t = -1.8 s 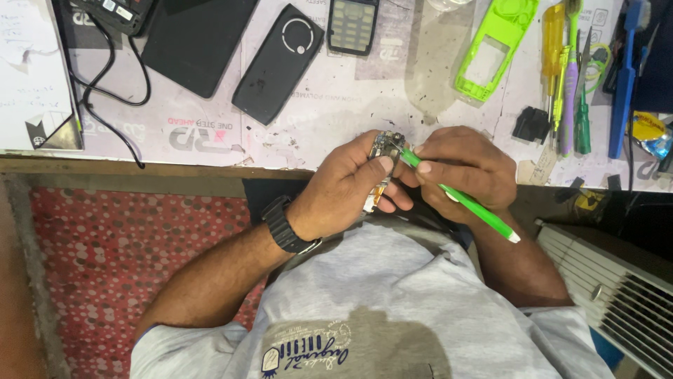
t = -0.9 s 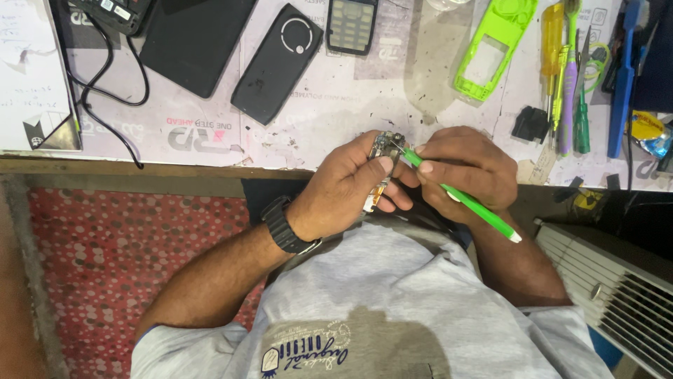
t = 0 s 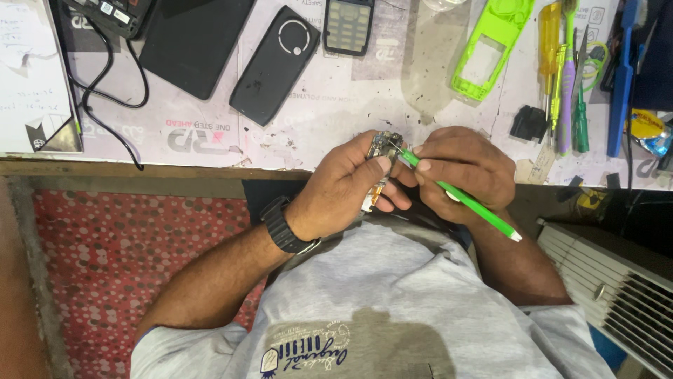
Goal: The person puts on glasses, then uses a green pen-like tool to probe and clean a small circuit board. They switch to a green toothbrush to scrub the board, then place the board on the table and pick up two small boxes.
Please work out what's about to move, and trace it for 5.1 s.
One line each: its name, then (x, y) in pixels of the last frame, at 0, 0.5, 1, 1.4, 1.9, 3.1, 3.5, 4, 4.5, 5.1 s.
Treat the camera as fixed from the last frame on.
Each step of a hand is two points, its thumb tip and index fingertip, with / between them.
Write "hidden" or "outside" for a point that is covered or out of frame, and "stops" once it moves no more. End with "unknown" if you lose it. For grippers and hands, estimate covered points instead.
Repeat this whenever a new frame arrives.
small phone circuit board: (379, 168) (373, 172) (358, 158) (366, 139) (381, 125) (371, 136) (369, 141) (377, 130) (388, 126) outside
green pen-like tool: (461, 195) (465, 198) (670, 137) (655, 81) (666, 84) (601, 75) stops
green and purple toothbrush: (568, 72) (568, 72) (568, 72) (568, 72) (568, 72) (568, 72) (568, 72) (568, 72) outside (589, 24)
left hand: (386, 158)/(405, 159) (377, 162)/(394, 158) (362, 134)/(386, 122) (369, 121)/(390, 105) (385, 112)/(402, 94) (374, 122)/(393, 99) (373, 126)/(391, 104) (381, 115)/(398, 94) (398, 106)/(418, 85) outside
right hand: (417, 165)/(423, 164) (423, 172)/(437, 167) outside (653, 108)/outside outside/(662, 78) outside (562, 115)/(569, 116) (553, 110)/(573, 86) (634, 87)/(617, 76) (541, 74)/outside

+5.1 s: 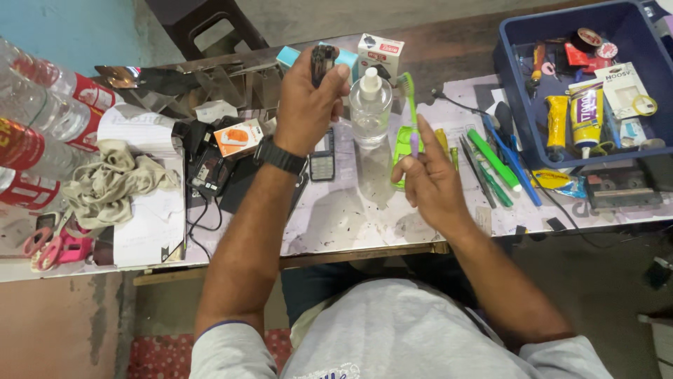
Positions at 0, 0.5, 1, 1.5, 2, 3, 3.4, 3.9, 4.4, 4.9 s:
small phone circuit board: (323, 65) (339, 54) (337, 51) (339, 50) (346, 182) (358, 222) (358, 226) (363, 227) (364, 228) (364, 215)
green and purple toothbrush: (414, 135) (394, 134) (390, 129) (391, 136) (418, 205) (398, 216) (402, 216) (401, 221) (409, 218) (420, 216)
left hand: (344, 66)/(340, 60) (369, 59)/(354, 55) (369, 60)/(355, 52) (370, 62)/(352, 55) (349, 171)/(364, 160) (362, 212)/(376, 203) (363, 216)/(378, 206) (368, 219)/(383, 208) (371, 219)/(386, 212) (366, 219)/(372, 195)
right hand: (406, 162)/(419, 118) (387, 163)/(401, 117) (380, 159)/(397, 116) (382, 169)/(399, 124) (418, 223)/(413, 193) (411, 226)/(388, 212) (414, 224)/(393, 212) (413, 229)/(393, 217) (425, 227)/(402, 214) (431, 234)/(414, 212)

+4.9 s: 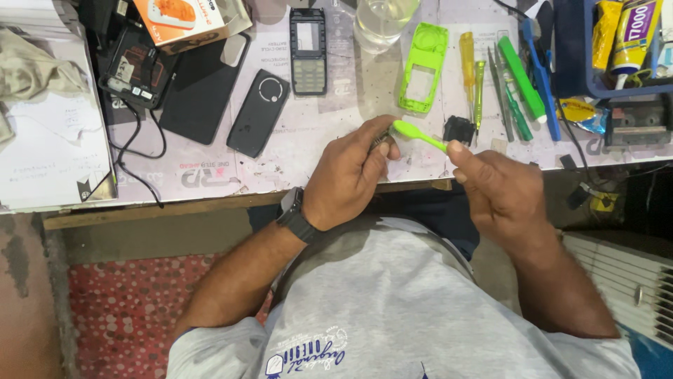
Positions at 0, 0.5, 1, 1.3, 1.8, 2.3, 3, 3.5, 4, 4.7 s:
small phone circuit board: (380, 143) (390, 140) (390, 136) (391, 134) (391, 135) (386, 138) (389, 136) (386, 153) stops
green and purple toothbrush: (448, 148) (452, 152) (457, 149) (449, 156) (454, 151) (446, 158) (456, 145) (448, 148) (443, 146) (433, 149)
left hand: (382, 150)/(393, 118) (382, 151)/(396, 110) (384, 145)/(398, 107) (383, 145)/(398, 106) (383, 146)/(399, 107) (385, 146)/(396, 108) (395, 141)/(407, 110) (399, 139)/(419, 125) (397, 141)/(416, 128) (395, 143)/(415, 127)
right hand: (458, 170)/(451, 144) (467, 172)/(457, 149) (470, 171)/(459, 148) (471, 174)/(454, 151) (475, 174)/(459, 147) (468, 175)/(451, 157) (468, 160)/(458, 144) (470, 164)/(455, 150) (465, 162)/(448, 143) (456, 163)/(438, 147)

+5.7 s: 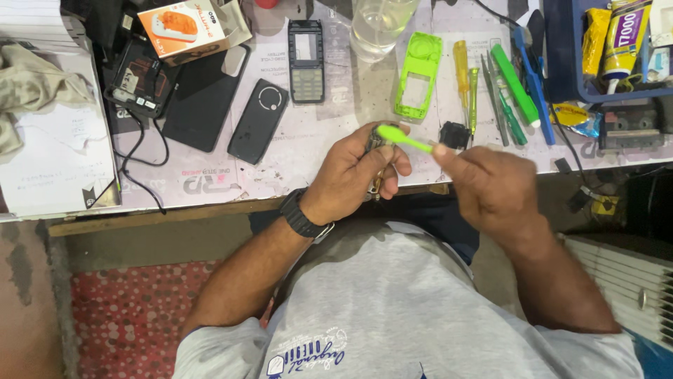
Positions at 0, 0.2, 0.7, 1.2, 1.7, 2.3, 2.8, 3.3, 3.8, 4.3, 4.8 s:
small phone circuit board: (376, 160) (376, 157) (357, 137) (368, 121) (355, 146) (351, 162) (343, 160) (354, 141) (355, 141) (315, 147) (297, 136)
green and purple toothbrush: (433, 151) (434, 149) (485, 43) (471, 56) stops
left hand: (387, 146)/(405, 136) (387, 146)/(404, 133) (359, 122)/(379, 104) (342, 94)/(389, 81) (332, 124)/(369, 111) (342, 151)/(356, 139) (330, 154)/(347, 135) (324, 103)/(369, 91) (349, 108)/(366, 96) (302, 119)/(315, 107) (282, 114)/(298, 108)
right hand: (452, 166)/(435, 147) (460, 167)/(443, 147) (507, 68)/(512, 34) (451, 136)/(442, 120) (451, 124)/(436, 126) (408, 169)/(408, 164) (403, 166)/(400, 162) (429, 118)/(423, 125) (427, 119)/(421, 125) (382, 138)/(384, 135) (381, 146)/(386, 138)

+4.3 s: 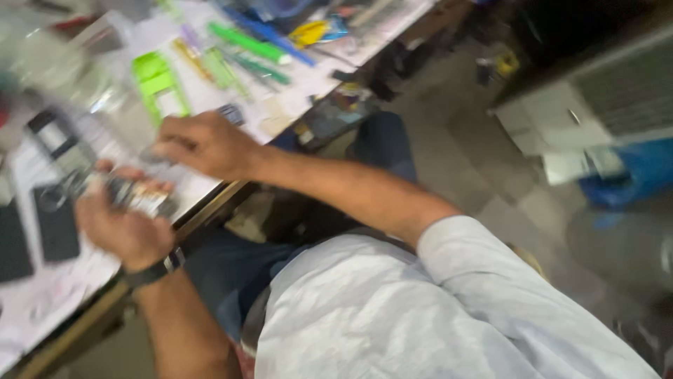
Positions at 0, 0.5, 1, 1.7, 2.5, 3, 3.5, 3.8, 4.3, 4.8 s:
small phone circuit board: (131, 195) (111, 197) (117, 196) (126, 174) (120, 176) (135, 169) (154, 146) stops
left hand: (90, 181)/(105, 162) (75, 189)/(101, 173) (69, 192)/(105, 167) (41, 197)/(107, 133) (39, 207)/(106, 134) (97, 154)/(119, 134) (132, 120)/(145, 114) (130, 114)/(125, 109) (115, 152)/(83, 148) (168, 188)/(160, 190)
right hand: (146, 149)/(157, 145) (141, 158)/(151, 147) (145, 153)/(149, 145) (173, 112)/(187, 114) (160, 112)/(174, 116) (142, 111)/(162, 116) (149, 103)/(164, 110) (154, 100)/(169, 109) (149, 103)/(165, 113) (191, 130)/(196, 132)

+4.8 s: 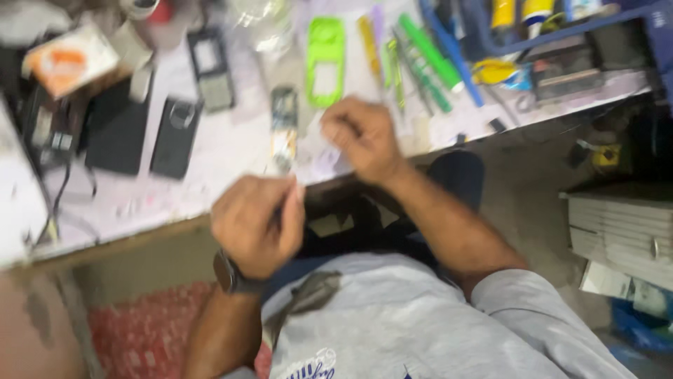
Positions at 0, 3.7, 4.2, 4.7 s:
left hand: (296, 186)/(291, 187) outside outside unknown

